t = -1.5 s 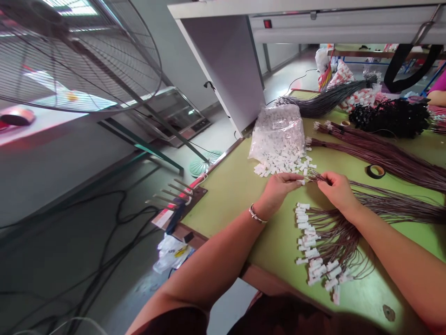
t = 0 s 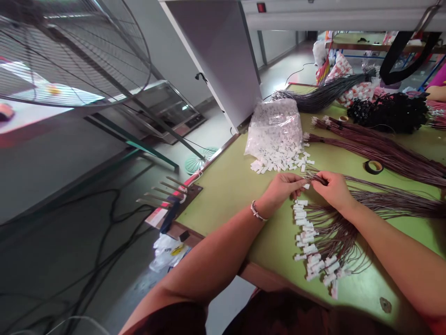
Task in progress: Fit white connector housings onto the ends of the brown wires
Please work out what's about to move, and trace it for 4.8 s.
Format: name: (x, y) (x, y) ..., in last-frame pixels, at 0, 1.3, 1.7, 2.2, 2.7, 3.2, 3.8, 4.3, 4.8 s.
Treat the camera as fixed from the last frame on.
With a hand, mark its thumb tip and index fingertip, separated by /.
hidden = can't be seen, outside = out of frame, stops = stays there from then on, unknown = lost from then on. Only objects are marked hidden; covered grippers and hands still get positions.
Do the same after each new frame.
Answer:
white connector housing: (306, 186) (307, 182) (307, 181) (307, 183) (308, 183) (300, 198) stops
left hand: (309, 182)/(305, 188) (310, 185)/(306, 185) (308, 182)/(302, 185) (309, 182)/(304, 184) (313, 186)/(307, 185) (296, 188)/(298, 189) (290, 175)/(292, 177) (299, 181)/(296, 177) (307, 185)/(304, 182)
right hand: (313, 182)/(317, 187) (315, 186)/(315, 190) (314, 185)/(310, 184) (316, 186)/(313, 187) (313, 187)/(315, 188) (311, 181)/(311, 180) (314, 182)/(315, 186) stops

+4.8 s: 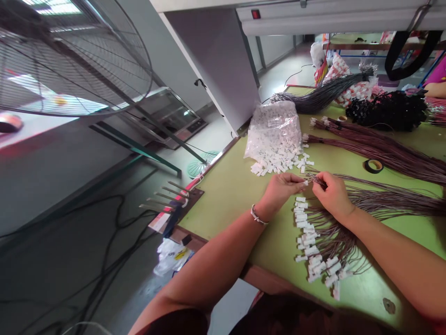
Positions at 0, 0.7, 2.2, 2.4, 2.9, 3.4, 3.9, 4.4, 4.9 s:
white connector housing: (305, 182) (308, 182) (300, 197) (300, 197) (300, 197) (300, 197) (300, 197) (300, 197) hidden
white connector housing: hidden hidden (299, 169) (294, 173) (303, 180) (310, 181) stops
left hand: (307, 186)/(304, 183) (311, 186)/(311, 186) (296, 172)/(300, 172) (293, 175)/(298, 172) (302, 182)/(304, 179) (309, 184)/(309, 183) (309, 186)/(306, 183) (311, 185)/(308, 183) (307, 183)/(308, 187)
right hand: (316, 184)/(316, 185) (316, 184)/(317, 187) (319, 174)/(321, 181) (316, 179)/(319, 185) (316, 181)/(318, 186) (316, 186)/(314, 188) (317, 186)/(320, 190) stops

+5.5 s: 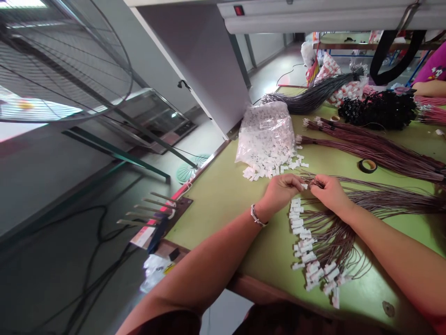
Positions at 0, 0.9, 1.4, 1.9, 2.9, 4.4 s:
white connector housing: (304, 186) (295, 198) (295, 198) (295, 198) hidden hidden
white connector housing: hidden hidden (294, 180) (296, 182) (304, 186) (304, 186)
left hand: (301, 188)/(301, 192) (280, 172)/(282, 176) (292, 178)/(294, 175) (296, 180)/(298, 179) (307, 187)/(303, 188) (308, 187)/(302, 188)

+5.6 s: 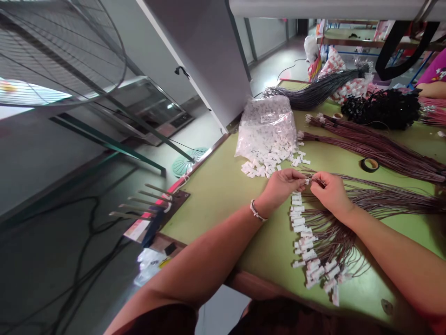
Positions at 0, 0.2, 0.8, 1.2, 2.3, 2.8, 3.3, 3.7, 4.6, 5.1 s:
white connector housing: (307, 181) (308, 182) (309, 182) (309, 184) (305, 188) (296, 204) stops
white connector housing: hidden hidden hidden hidden hidden hidden (296, 178) (302, 182) stops
left hand: (309, 182)/(304, 181) (309, 183)/(306, 184) (307, 183)/(308, 181) (309, 184)/(307, 184) (307, 191)/(304, 192) (285, 168)/(280, 170) (296, 174)/(294, 180) (303, 178)/(299, 186) (304, 172)/(306, 181) (306, 183)/(305, 181)

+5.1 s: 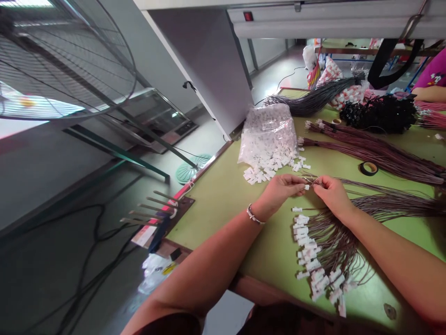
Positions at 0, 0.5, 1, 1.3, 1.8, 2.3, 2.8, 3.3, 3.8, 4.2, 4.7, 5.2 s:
white connector housing: (306, 187) (303, 185) (309, 185) (307, 185) (309, 187) (298, 202) (297, 203) (297, 203) (297, 203) (297, 203) (297, 203) hidden
left hand: (306, 188)/(306, 185) (307, 187)/(307, 186) (311, 186)/(308, 187) (308, 184)/(305, 187) (311, 187)/(307, 188) (300, 206)/(301, 207) (309, 165)/(308, 167) (297, 164)/(300, 162) (306, 151)/(308, 153) (297, 179)/(297, 179) (301, 183)/(299, 182) (306, 191)/(306, 188)
right hand: (313, 186)/(315, 190) (314, 188)/(315, 190) (313, 187)/(315, 190) (312, 190)/(311, 193) (313, 188)/(314, 191) (314, 181)/(316, 188) (318, 177)/(318, 182) (316, 178)/(318, 184) (318, 177)/(320, 184) (315, 184)/(316, 188) (314, 187)/(313, 190) (312, 189)/(312, 192)

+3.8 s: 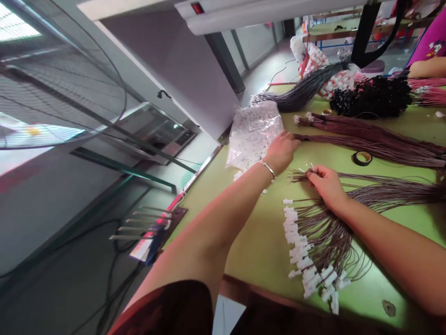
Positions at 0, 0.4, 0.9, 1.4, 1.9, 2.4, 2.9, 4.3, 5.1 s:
white connector housing: hidden (286, 181) (287, 184) (291, 187) (291, 189) (286, 205) (285, 197) (285, 197) hidden
left hand: (293, 147)/(297, 149) (284, 178)/(284, 178) (288, 182)/(287, 181) (295, 190)/(295, 186) (296, 189)/(295, 187) (288, 199)/(289, 199) (286, 162)/(288, 166) (294, 182)/(289, 187) (296, 186)/(291, 186)
right hand: (306, 174)/(309, 181) (303, 182)/(305, 186) (302, 185)/(303, 188) (301, 187)/(301, 190) (302, 188)/(302, 190) (302, 176)/(305, 181) (303, 178)/(304, 182) (302, 187)/(301, 190) (301, 188)/(303, 193)

